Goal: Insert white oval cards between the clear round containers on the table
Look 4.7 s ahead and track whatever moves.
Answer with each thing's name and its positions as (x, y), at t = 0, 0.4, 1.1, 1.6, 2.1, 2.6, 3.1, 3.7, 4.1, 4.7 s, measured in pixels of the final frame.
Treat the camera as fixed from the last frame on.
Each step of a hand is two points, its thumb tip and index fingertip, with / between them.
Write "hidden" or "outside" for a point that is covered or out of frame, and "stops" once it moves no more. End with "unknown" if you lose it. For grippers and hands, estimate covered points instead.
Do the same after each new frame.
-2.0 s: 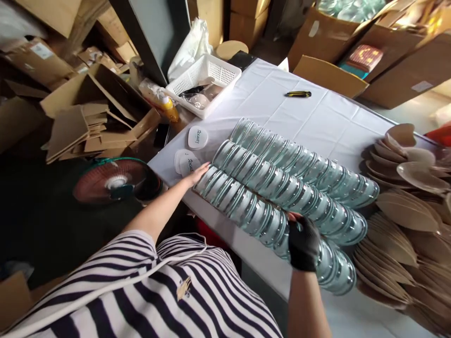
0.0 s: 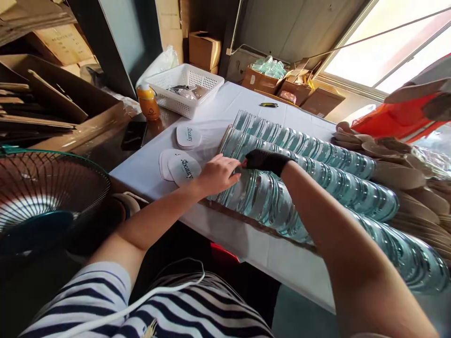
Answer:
left hand: (239, 174)/(241, 166) (237, 172)/(239, 168) (256, 192)/(259, 176) (254, 189)/(259, 177) (277, 205)/(284, 184) (278, 207)/(280, 186) (302, 223)/(305, 196) (297, 221)/(300, 197) (322, 235)/(328, 208) (318, 231)/(324, 208)
right hand: (247, 166)/(247, 169) (240, 187)/(241, 186) (262, 173)/(264, 176) (259, 201)/(259, 201) (287, 186)/(288, 190) (284, 211)/(282, 210) (309, 197)/(306, 198) (287, 248)/(283, 246) unknown

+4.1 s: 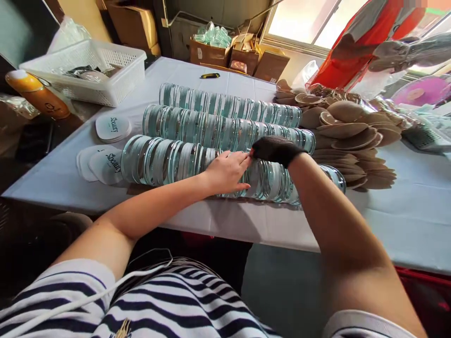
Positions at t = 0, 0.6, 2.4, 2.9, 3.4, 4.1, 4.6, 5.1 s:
row of clear round containers: (229, 175) (229, 175) (220, 181) (206, 172) stops
left hand: (248, 185)/(251, 159) (245, 183)/(249, 161) (109, 173)/(106, 162) (126, 180)/(91, 155) (253, 179)/(250, 154) (272, 187)/(268, 160) (268, 186)/(268, 161) (293, 196)/(289, 164)

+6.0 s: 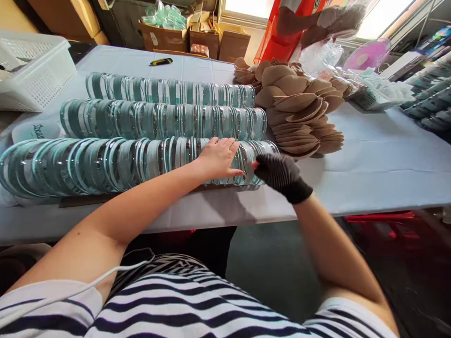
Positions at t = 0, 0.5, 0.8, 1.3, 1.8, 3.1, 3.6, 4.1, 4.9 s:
stack of white oval cards: (7, 197) (7, 197) (7, 197) (7, 197) (7, 197) (26, 201) (48, 192) (35, 184) outside
small bunch of white oval cards: (35, 130) (35, 130) (35, 130) (35, 130) (35, 130) (35, 130) (35, 125) outside outside
left hand: (243, 172)/(239, 144) (263, 170)/(258, 141) (261, 172)/(256, 146) (264, 174)/(264, 146) outside (62, 125)/(32, 110) (59, 132)/(31, 113) outside outside

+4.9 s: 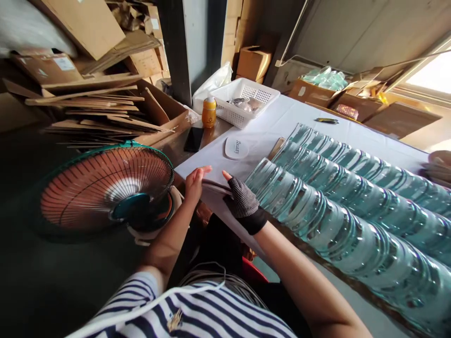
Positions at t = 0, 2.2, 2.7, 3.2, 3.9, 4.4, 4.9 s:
stack of white oval cards: (215, 186) outside outside outside outside outside outside
left hand: (201, 166)/(210, 166) outside outside outside outside outside outside
right hand: (226, 191)/(222, 169) outside outside unknown

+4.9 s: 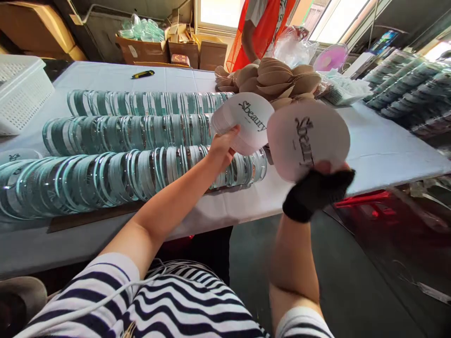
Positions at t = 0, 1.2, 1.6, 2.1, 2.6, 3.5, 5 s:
stack of white oval cards: (243, 122) (235, 124) (235, 122) (224, 129) (215, 119) (215, 119) (185, 123)
white oval card: (308, 140) (241, 168) hidden hidden hidden hidden hidden
white oval card: hidden (237, 123) (237, 121) (240, 125) (223, 167) hidden hidden
white oval card: hidden hidden hidden hidden hidden (217, 118) (200, 162)
left hand: (239, 124)/(232, 119) (227, 122)/(222, 117) (232, 124)/(227, 116) (227, 130)/(225, 126) (207, 121)/(201, 116) (207, 123)/(203, 116) (172, 123)/(173, 118)
right hand: (314, 165)/(309, 159) (243, 168)/(244, 171) (238, 172)/(230, 171) (267, 139)/(270, 132) (230, 180)/(235, 175) unknown

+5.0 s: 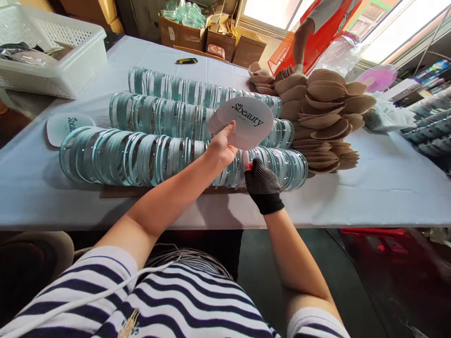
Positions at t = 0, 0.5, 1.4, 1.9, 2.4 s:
stack of white oval cards: (242, 123) (244, 123) (220, 114) (221, 115) (212, 115)
white oval card: (245, 122) (247, 123) (226, 167) (221, 170) hidden
left hand: (232, 121)/(231, 116) (238, 124)/(233, 117) (212, 113)/(206, 109) (212, 115)/(208, 109) (213, 117)/(213, 113)
right hand: (252, 169)/(251, 170) (270, 161)/(260, 156) (229, 180)/(234, 173) (220, 181)/(216, 177) (237, 126)/(247, 100)

